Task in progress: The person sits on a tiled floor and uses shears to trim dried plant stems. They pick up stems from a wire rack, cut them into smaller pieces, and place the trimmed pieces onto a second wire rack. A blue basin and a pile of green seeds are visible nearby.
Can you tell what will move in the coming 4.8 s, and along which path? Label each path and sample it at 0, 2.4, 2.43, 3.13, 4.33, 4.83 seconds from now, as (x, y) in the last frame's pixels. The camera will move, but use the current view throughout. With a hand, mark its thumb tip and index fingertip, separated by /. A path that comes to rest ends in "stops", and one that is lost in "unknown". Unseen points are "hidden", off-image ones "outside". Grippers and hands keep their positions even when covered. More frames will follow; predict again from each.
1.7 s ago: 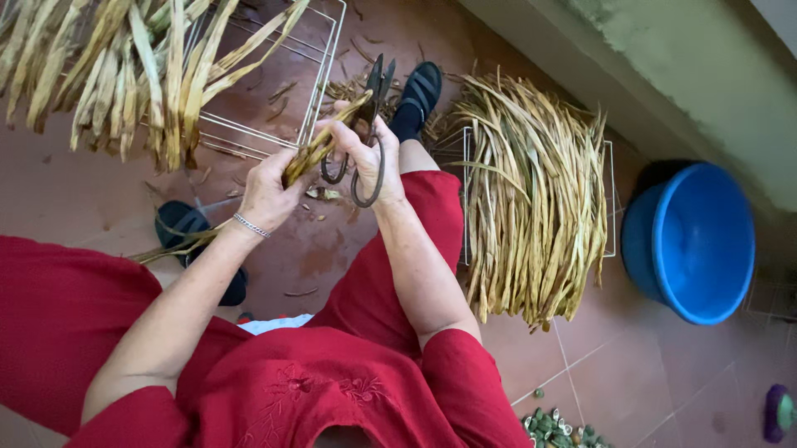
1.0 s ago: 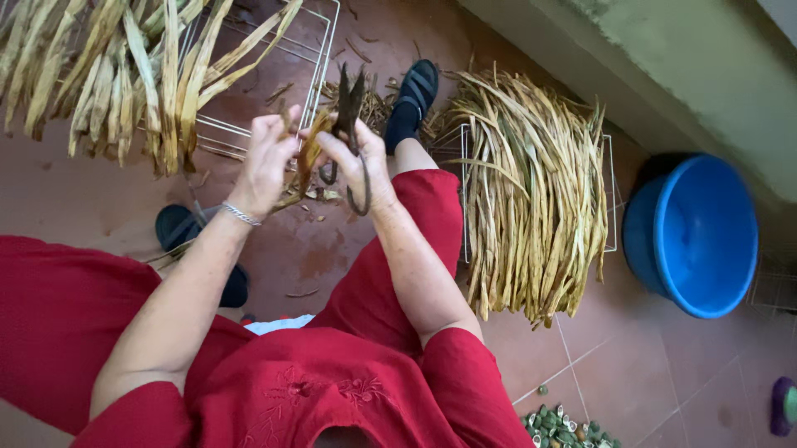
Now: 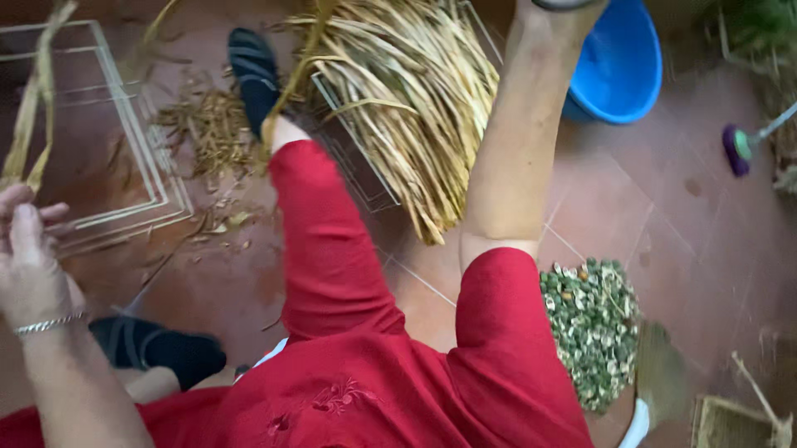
black metal shears: (560, 4) (561, 226) (565, 220) (255, 138) (18, 138) (14, 124)
right hand: outside (580, 209)/(561, 206) (582, 204)/(562, 201) (270, 111)/(222, 134) outside outside

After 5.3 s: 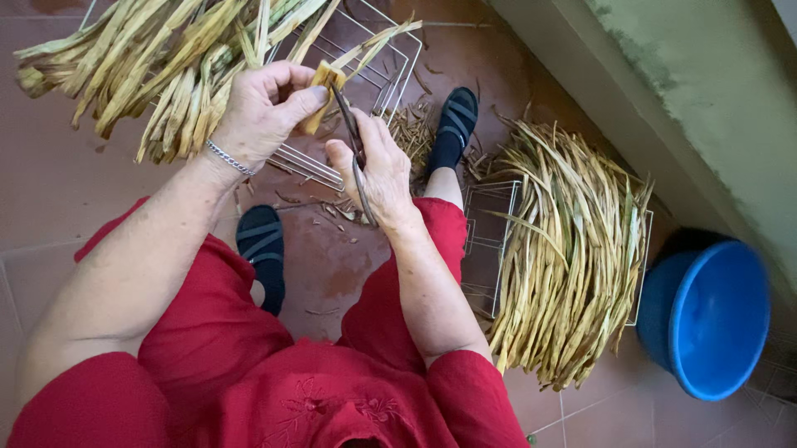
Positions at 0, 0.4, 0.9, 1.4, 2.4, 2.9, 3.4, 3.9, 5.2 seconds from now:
black metal shears: (354, 143) (354, 148) (357, 146) (390, 149) (435, 143) (427, 139) (440, 144) (424, 146) (373, 152)
dried split yellow plant stem: (319, 97) (322, 105) (327, 127) (343, 148) (360, 111) (367, 123) (377, 139) (366, 122) (328, 93)
left hand: (321, 94)/(324, 85) (327, 98)/(332, 93) (333, 121)/(335, 119) (301, 110)/(315, 96) (291, 91)/(298, 80) (348, 122)/(374, 101) (363, 155)/(377, 132) (370, 139)/(366, 128) (349, 107)/(347, 102)
right hand: (330, 142)/(349, 109) (335, 147)/(352, 133) (343, 143)/(348, 138) (371, 142)/(366, 136) (410, 134)/(409, 125) (401, 134)/(397, 128) (414, 132)/(416, 121) (394, 140)/(399, 133) (362, 150)/(359, 137)

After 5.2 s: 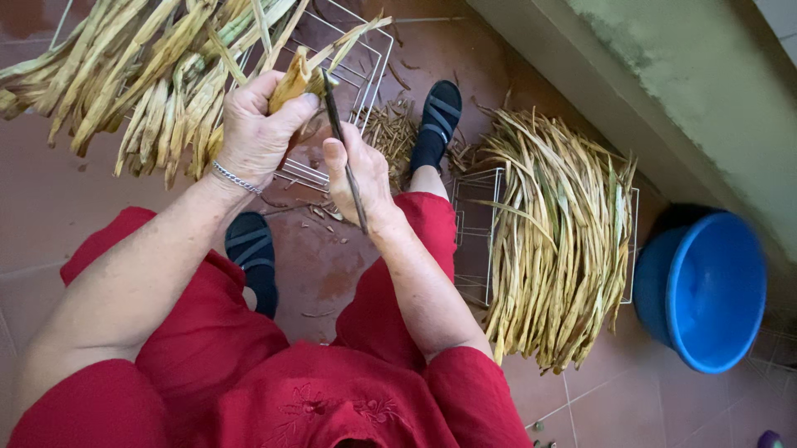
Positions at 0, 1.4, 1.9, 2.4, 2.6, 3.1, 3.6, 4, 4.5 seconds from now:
black metal shears: (341, 143) (375, 131) (387, 200) (334, 307) (336, 312) (335, 302) (391, 172) (396, 182) (400, 167)
dried split yellow plant stem: (290, 87) (330, 130) (303, 168) (273, 153) (269, 153) (252, 156) (267, 195) (265, 208) (263, 207)
left hand: (312, 99)/(310, 95) (336, 144)/(330, 94) (275, 102)/(287, 118) (218, 23)/(236, 40) (207, 13)/(228, 20) (253, 34)/(269, 46) (330, 122)/(333, 128) (342, 134)/(346, 135) (338, 133)/(343, 136)
right hand: (329, 141)/(327, 130) (349, 124)/(351, 116) (364, 229)/(358, 217) (339, 313)/(331, 298) (343, 319)/(337, 307) (328, 323)/(330, 299) (381, 170)/(374, 145) (378, 177)/(387, 143) (389, 166)/(382, 165)

